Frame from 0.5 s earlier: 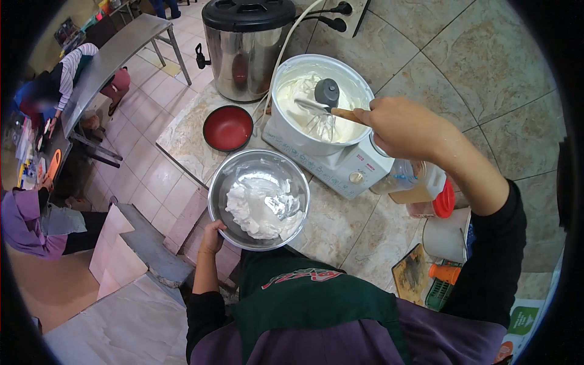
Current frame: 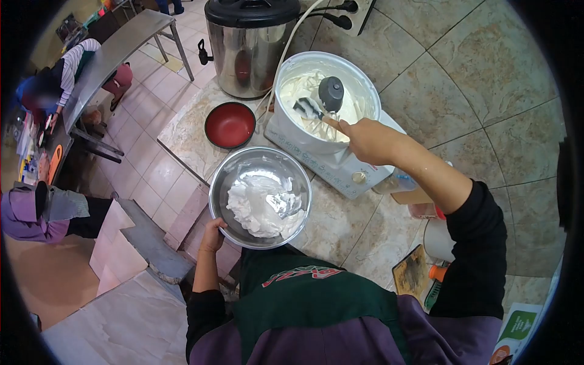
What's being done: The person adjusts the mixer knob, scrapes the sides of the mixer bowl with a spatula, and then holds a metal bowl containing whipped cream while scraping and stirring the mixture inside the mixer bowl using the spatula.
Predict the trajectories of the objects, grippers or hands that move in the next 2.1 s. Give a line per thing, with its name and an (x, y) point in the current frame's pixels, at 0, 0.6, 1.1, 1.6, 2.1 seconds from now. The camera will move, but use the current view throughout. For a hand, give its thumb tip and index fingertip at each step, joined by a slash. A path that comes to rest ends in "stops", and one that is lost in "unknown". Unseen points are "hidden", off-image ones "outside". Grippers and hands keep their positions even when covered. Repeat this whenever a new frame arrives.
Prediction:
wooden-handled spatula: (327, 120) (348, 131) (365, 136) (391, 134) (357, 135)
left hand: (222, 223)/(229, 217) (223, 223)/(227, 219) (222, 222)/(228, 217) (233, 217)/(239, 210) (211, 213)/(208, 203)
right hand: (362, 144)/(335, 120) (395, 143)/(358, 131) (415, 151)/(387, 140) (449, 168)/(429, 150) (386, 177)/(366, 170)

